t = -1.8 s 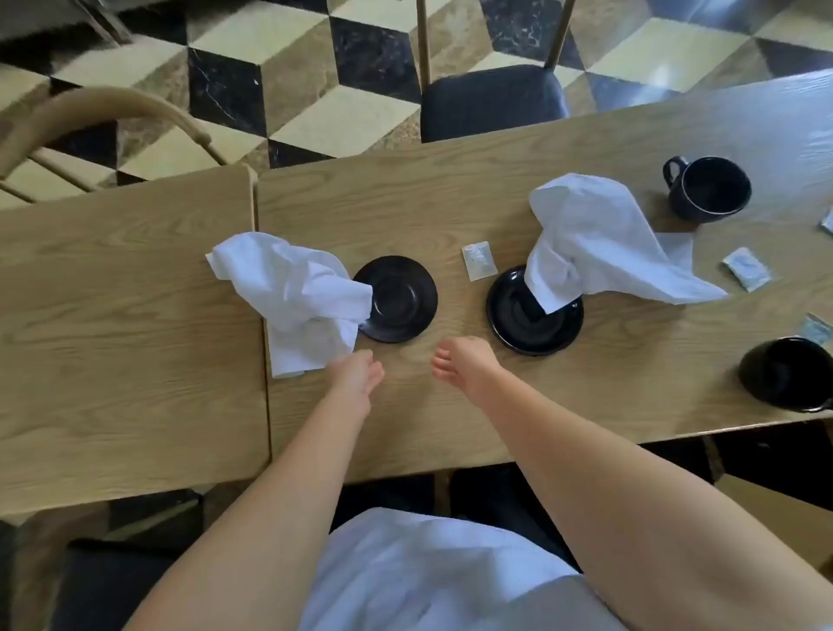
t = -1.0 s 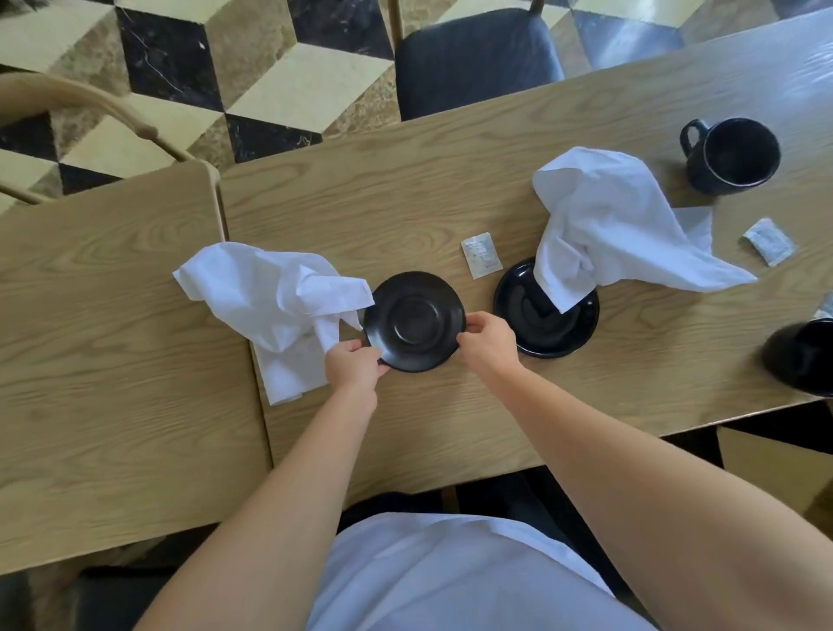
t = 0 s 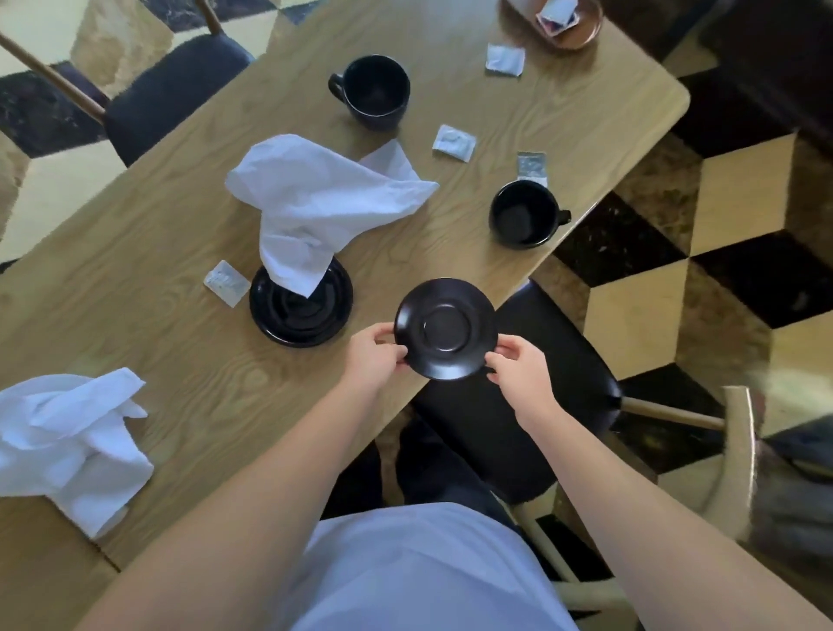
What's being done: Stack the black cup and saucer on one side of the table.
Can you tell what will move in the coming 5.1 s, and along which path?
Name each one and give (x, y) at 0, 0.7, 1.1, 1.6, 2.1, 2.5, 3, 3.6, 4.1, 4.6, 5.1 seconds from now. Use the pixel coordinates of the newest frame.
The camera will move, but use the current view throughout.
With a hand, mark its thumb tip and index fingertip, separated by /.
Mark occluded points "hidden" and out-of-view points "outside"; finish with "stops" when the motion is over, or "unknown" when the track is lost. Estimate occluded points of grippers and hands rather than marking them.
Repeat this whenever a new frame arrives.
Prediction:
matte black saucer: (445, 329) (435, 298) stops
glossy black saucer: (301, 301) (301, 301) (301, 301) (302, 299) (245, 351) (151, 189) (175, 120) (222, 114) stops
left hand: (399, 356)/(402, 332) (391, 317)/(388, 302) (293, 348)/(289, 350) (265, 333)/(269, 321) (175, 383)/(195, 369) (106, 233)/(103, 228) (146, 152)/(136, 153) (192, 135)/(176, 134) (196, 155)/(199, 158) (396, 290)/(400, 294) (495, 222)/(483, 222)
right hand: (489, 355)/(487, 338) (472, 322)/(474, 308) (403, 303)/(402, 291) (353, 290)/(357, 296) (297, 355)/(310, 354) (221, 175)/(233, 185) (232, 109)/(232, 115) (275, 108)/(275, 106) (292, 109)/(293, 101) (434, 271)/(429, 265) (527, 248)/(527, 258)

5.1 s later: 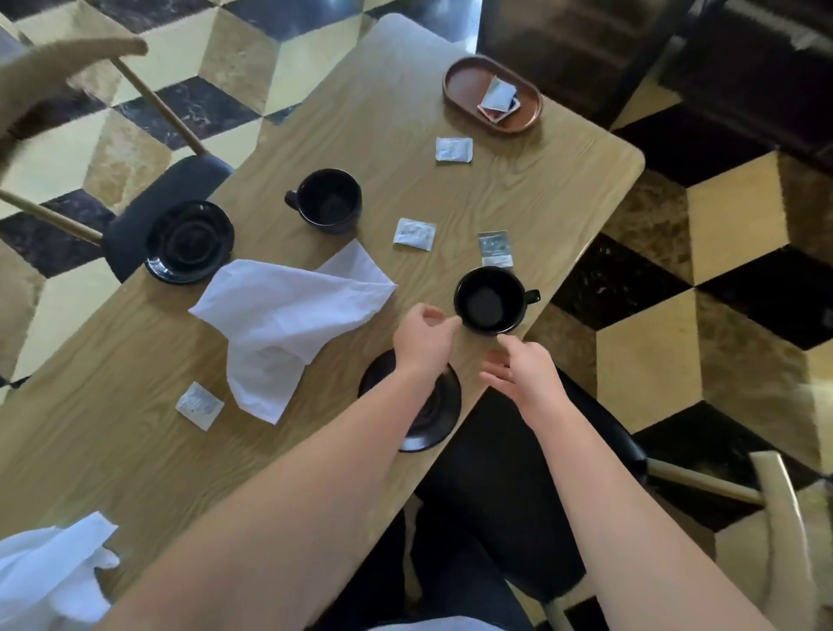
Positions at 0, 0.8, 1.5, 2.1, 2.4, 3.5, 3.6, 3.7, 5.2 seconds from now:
black cup: (491, 299) (453, 323) (401, 393) (409, 394) stops
black cup: (329, 200) (329, 200) (329, 200) (329, 200) (329, 200) (329, 200) (329, 200) (329, 200) (173, 205)
left hand: (458, 315)/(447, 316) (425, 338)/(430, 327) (372, 414)/(378, 413) (387, 412)/(377, 403) (386, 411)/(381, 404) (292, 278)/(296, 277) (282, 238)/(284, 234) (277, 208)/(277, 207) (148, 246)/(150, 239)
right hand: (498, 335)/(503, 340) (480, 343)/(488, 316) (438, 397)/(425, 373) (443, 400)/(427, 394) (441, 401)/(426, 392) (382, 270)/(387, 279) (363, 241)/(368, 256) (354, 216)/(372, 241) (207, 185)/(210, 202)

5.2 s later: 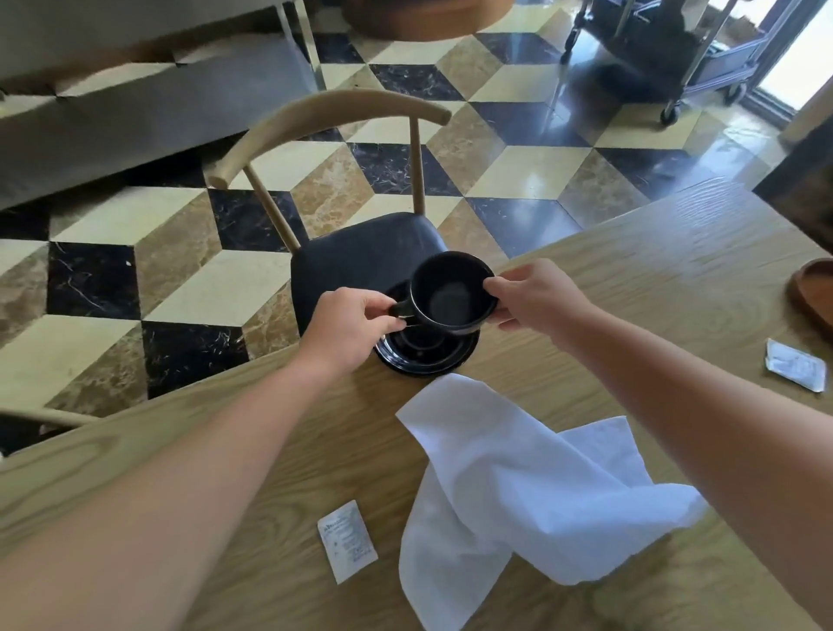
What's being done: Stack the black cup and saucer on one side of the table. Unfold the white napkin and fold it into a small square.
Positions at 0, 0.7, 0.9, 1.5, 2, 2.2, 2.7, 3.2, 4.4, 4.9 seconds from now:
black cup: (452, 293) (429, 308) stops
left hand: (400, 322)/(406, 315) (382, 333)/(386, 328) (382, 338)/(386, 332) (382, 344)/(377, 350) outside outside outside outside outside unknown
right hand: (495, 285)/(483, 301) (468, 295)/(460, 309) (467, 299)/(461, 315) (455, 292)/(458, 309) outside outside outside outside outside unknown

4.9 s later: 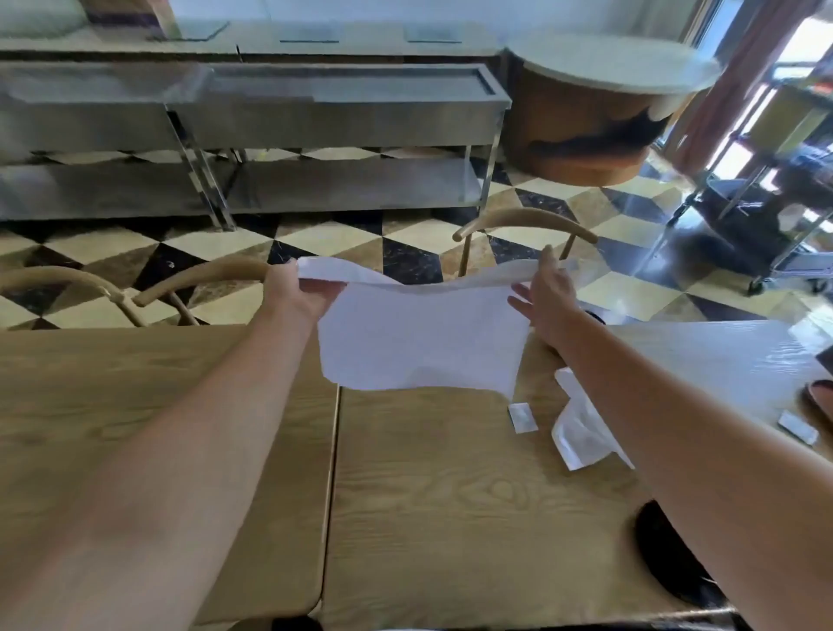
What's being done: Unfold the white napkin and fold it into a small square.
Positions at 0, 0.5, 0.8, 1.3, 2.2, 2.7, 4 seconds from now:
white cloth napkin: (423, 329) (422, 346) (419, 454) (421, 487) (418, 461) (427, 445) (418, 458)
left hand: (303, 263)/(328, 260) (298, 363)/(321, 354) (322, 521)/(330, 520) (313, 580)/(312, 588) (304, 496)/(294, 488) (344, 398)/(345, 401) (477, 461)/(493, 484)
right hand: (542, 249)/(530, 261) (542, 367)/(523, 373) (522, 516)/(518, 524) (533, 596)/(530, 597) (548, 510)/(547, 508) (525, 409)/(520, 411) (496, 398)/(495, 391)

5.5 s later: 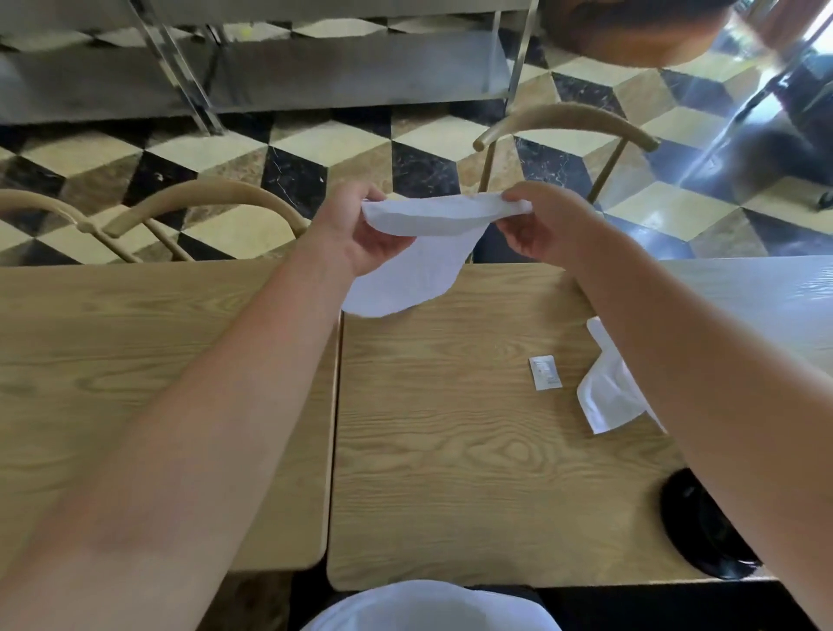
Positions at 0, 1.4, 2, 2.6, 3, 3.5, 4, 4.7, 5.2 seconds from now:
white cloth napkin: (419, 247) (410, 440) (416, 417) (415, 413) (416, 417) (414, 413) (415, 414) (415, 414) (424, 426)
left hand: (391, 204)/(401, 203) (342, 473)/(360, 460) (363, 384)/(362, 387) (357, 373)/(350, 375) (383, 374)/(380, 369) (391, 436)/(399, 406) (356, 459)/(366, 446) (431, 458)/(431, 449) (372, 436)/(377, 423)
right hand: (500, 200)/(498, 197) (475, 445)/(463, 444) (457, 379)/(462, 385) (460, 366)/(472, 359) (439, 388)/(440, 369) (417, 434)/(410, 405) (457, 385)/(460, 355) (458, 380)/(468, 378) (479, 429)/(482, 431)

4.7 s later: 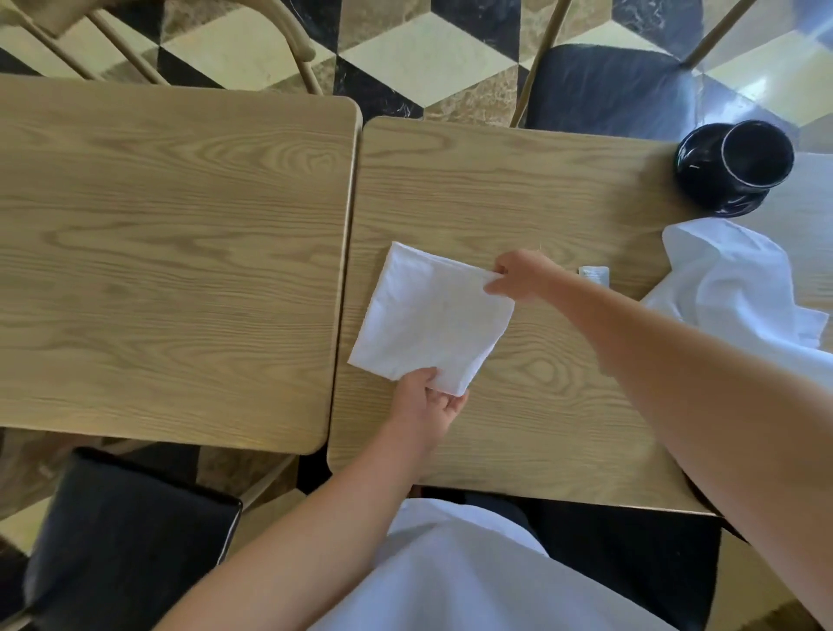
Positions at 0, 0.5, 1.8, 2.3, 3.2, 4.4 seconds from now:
white cloth napkin: (432, 319) (445, 345) (432, 366) (434, 362) (432, 361) (443, 371)
left hand: (445, 372)/(446, 361) (380, 347)/(388, 334) (378, 370)/(379, 370) (375, 341)/(374, 355) (473, 388)/(478, 397) (420, 407)/(429, 406)
right hand: (489, 285)/(500, 284) (511, 356)/(513, 358) (503, 368)/(492, 365) (472, 350)/(492, 366) (464, 346)/(478, 318) (453, 413)/(456, 418)

